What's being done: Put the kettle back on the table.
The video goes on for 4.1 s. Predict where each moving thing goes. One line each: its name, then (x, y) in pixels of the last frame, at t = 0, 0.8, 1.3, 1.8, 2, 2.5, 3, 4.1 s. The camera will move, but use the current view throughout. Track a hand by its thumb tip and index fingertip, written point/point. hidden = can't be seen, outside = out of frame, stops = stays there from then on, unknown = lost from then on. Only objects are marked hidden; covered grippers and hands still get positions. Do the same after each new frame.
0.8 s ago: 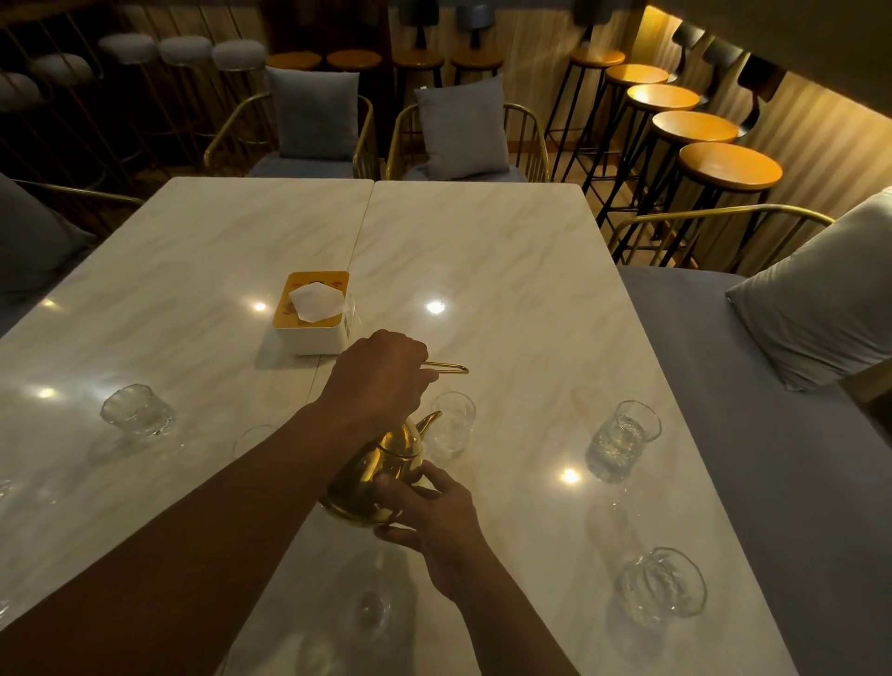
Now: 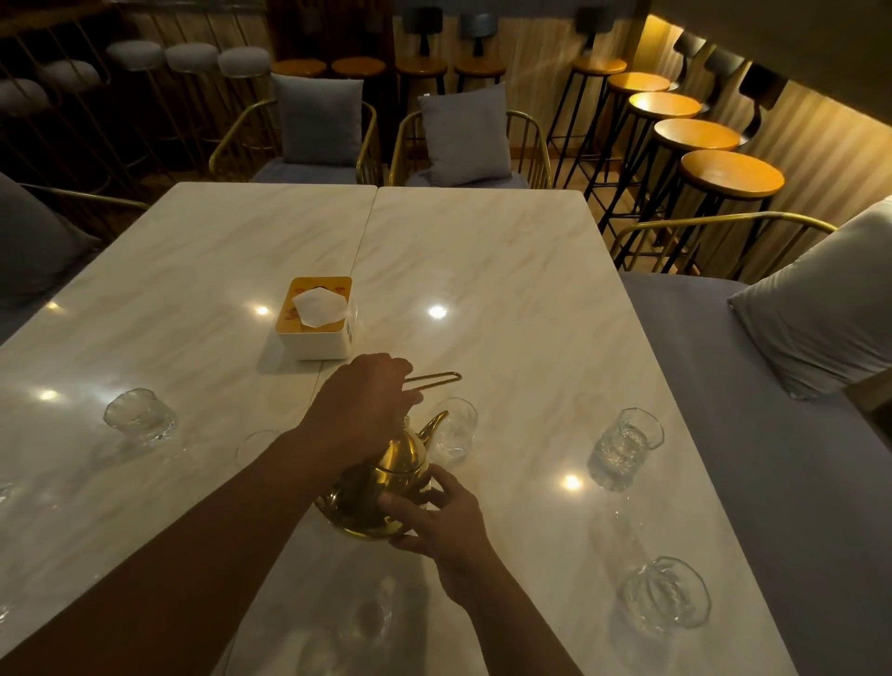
gold metal kettle: (381, 481) (371, 475) (255, 559) outside outside outside outside outside
left hand: (421, 387)/(412, 363) (359, 424)/(361, 410) (233, 474)/(237, 454) outside outside outside outside outside
right hand: (380, 502)/(411, 472) (360, 515)/(415, 442) (266, 610)/(323, 515) outside outside outside outside outside

